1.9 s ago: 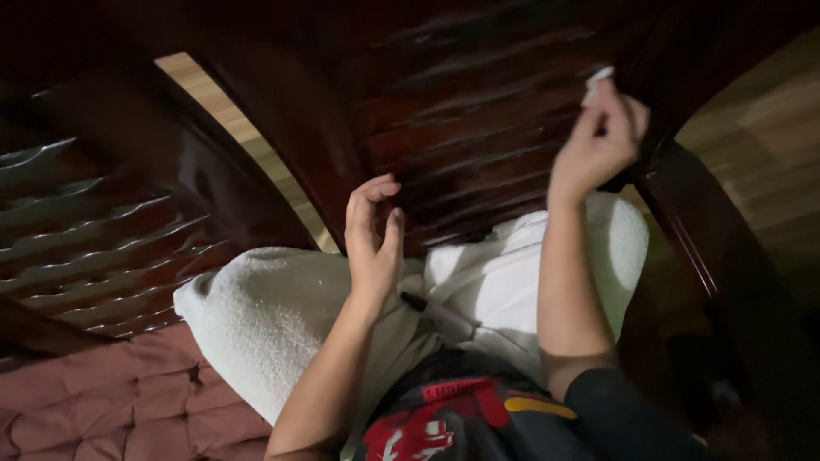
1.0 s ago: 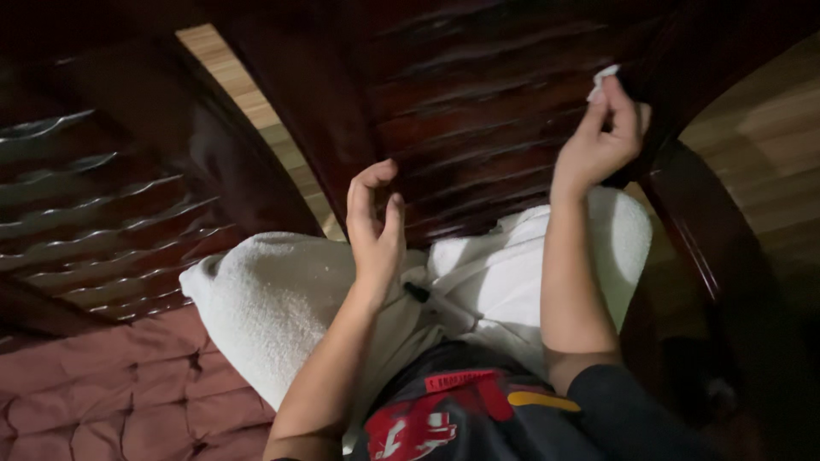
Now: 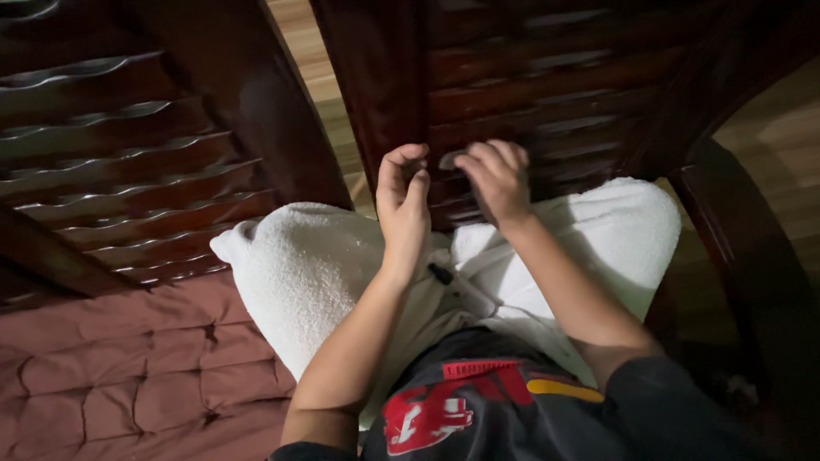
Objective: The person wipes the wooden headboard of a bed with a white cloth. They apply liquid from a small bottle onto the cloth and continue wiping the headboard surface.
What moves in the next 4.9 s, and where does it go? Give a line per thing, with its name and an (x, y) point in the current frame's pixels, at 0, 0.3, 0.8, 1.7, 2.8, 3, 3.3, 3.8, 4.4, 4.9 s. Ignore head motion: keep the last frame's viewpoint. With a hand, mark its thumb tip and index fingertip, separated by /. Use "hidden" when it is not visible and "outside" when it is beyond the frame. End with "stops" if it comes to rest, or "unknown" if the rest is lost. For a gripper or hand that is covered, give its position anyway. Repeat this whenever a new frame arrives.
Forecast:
small white cloth: (451, 160) (558, 124) (664, 93) (678, 80) (646, 111) (615, 109) (478, 128) (502, 123) (491, 137) (430, 184)
left hand: (423, 174)/(420, 153) (430, 178)/(426, 160) (430, 180)/(428, 161) (432, 180)/(429, 163) (422, 176)/(420, 161) (421, 176)/(420, 163) (409, 174)/(403, 163) (410, 180)/(406, 168) (401, 175)/(395, 165) (400, 184)/(390, 172)
right hand: (466, 164)/(460, 158) (578, 132)/(573, 131) (659, 105)/(667, 96) (681, 82)/(684, 77) (643, 116)/(645, 111) (616, 117)/(621, 109) (490, 137)/(489, 126) (515, 125)/(512, 124) (499, 140)/(500, 139) (446, 184)/(444, 179)

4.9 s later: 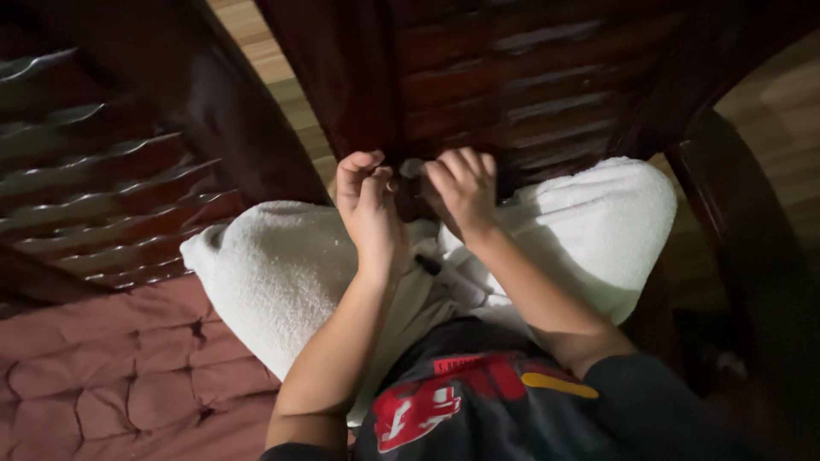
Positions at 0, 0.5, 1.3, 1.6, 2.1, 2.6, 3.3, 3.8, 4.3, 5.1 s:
small white cloth: (411, 168) (604, 99) hidden hidden (640, 78) (712, 49) (666, 104) (666, 61) (666, 2) (610, 128)
left hand: (380, 169)/(368, 158) (443, 180)/(445, 166) (531, 163)/(539, 148) (574, 146)/(582, 132) (583, 153)/(594, 139) (591, 157)/(601, 144) (584, 157)/(594, 145) (583, 157)/(593, 144) (570, 160)/(580, 147) (558, 169)/(568, 157)
right hand: (428, 167)/(426, 162) (606, 107)/(609, 109) unknown

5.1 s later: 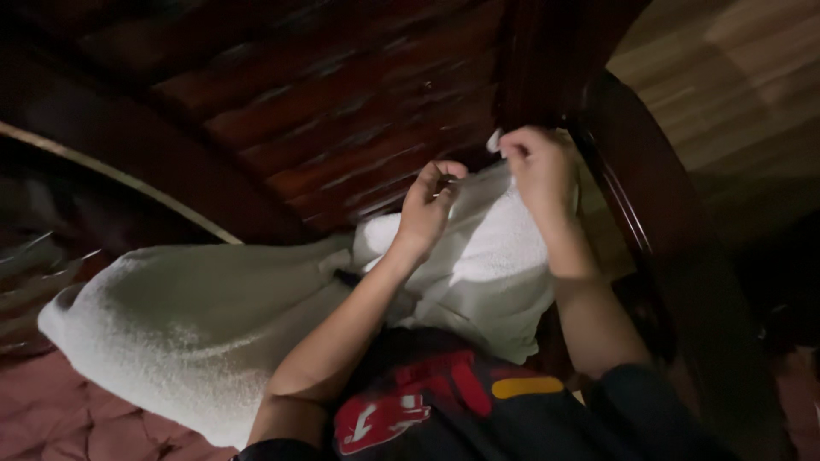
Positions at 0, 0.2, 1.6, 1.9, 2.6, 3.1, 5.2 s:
small white cloth: (495, 141) (498, 117) (278, 220) (211, 183) (219, 216) (224, 235) hidden
left hand: (453, 187)/(460, 174) (425, 200)/(430, 186) (286, 247)/(273, 241) (281, 247)/(271, 241) (275, 249)/(257, 241) (271, 250)/(257, 244) (293, 249)/(278, 237)
right hand: (509, 140)/(508, 135) (509, 124)/(509, 119) (298, 235)/(283, 224) (240, 189)/(229, 188) unknown

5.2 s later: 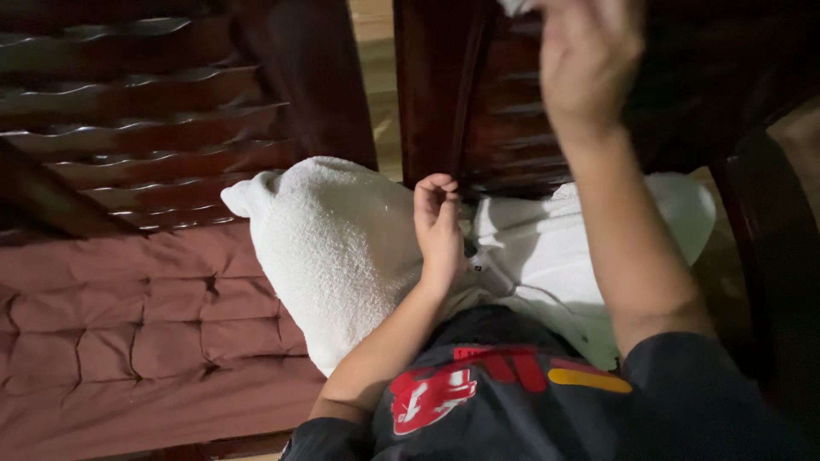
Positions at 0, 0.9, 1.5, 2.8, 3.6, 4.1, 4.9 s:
left hand: (454, 196)/(448, 180) (443, 172)/(440, 154) (442, 182)/(440, 172) outside outside outside outside

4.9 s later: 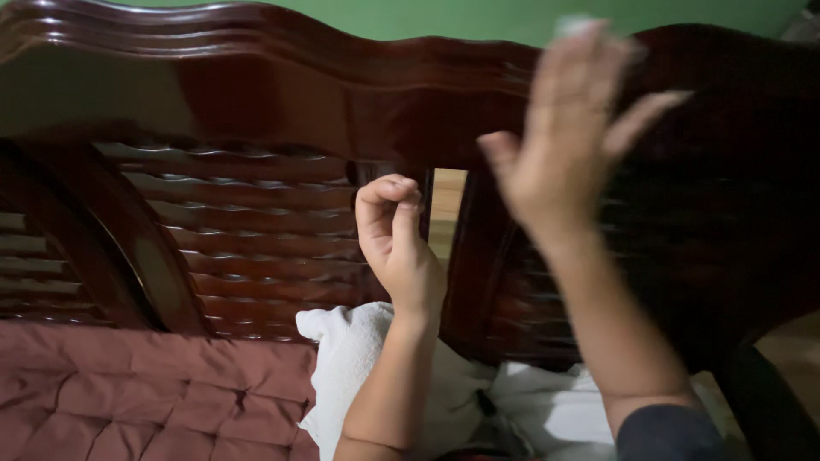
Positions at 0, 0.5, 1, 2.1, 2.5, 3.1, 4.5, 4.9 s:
small white cloth: (589, 38) (374, 100) (636, 146) (604, 114) (534, 130) (795, 108) (513, 130) (718, 139)
left hand: (410, 198)/(402, 194) (384, 211)/(377, 215) (425, 206)/(421, 200) (462, 190)/(453, 149) (489, 201)/(480, 150) (492, 208)/(497, 158) (447, 186)/(424, 150) (459, 197)/(459, 175)
right hand: (496, 134)/(575, 44) (338, 172)/(354, 100) (536, 196)/(620, 148) (524, 178)/(602, 122) (486, 177)/(523, 124) (677, 155)/(782, 116) (461, 196)/(498, 132) (626, 176)/(723, 135)

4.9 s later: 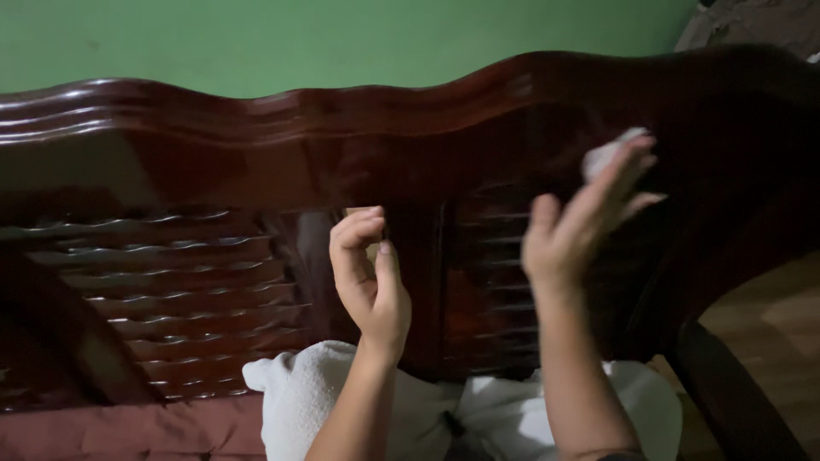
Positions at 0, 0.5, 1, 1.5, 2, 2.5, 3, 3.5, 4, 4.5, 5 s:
small white cloth: (612, 154) (478, 98) (804, 66) (593, 63) (783, 157) outside outside (539, 148) (759, 149) (629, 176) outside
left hand: (385, 242)/(378, 223) (420, 248)/(427, 229) (500, 256)/(510, 237) (492, 240)/(497, 222) (514, 249)/(523, 232) (521, 254)/(530, 238) (520, 256)/(530, 240) (497, 247)/(501, 238) (477, 251)/(483, 239) (478, 252)/(484, 241) (473, 255)/(480, 246)
right hand: (540, 197)/(618, 148) (437, 188)/(476, 105) (712, 119)/(798, 59) (529, 156)/(590, 72) (687, 182)/(779, 154) (705, 148)/(819, 110) (729, 155)/outside (485, 215)/(529, 148) (716, 170)/(767, 137) (652, 185)/(651, 175) (808, 108)/(817, 85)

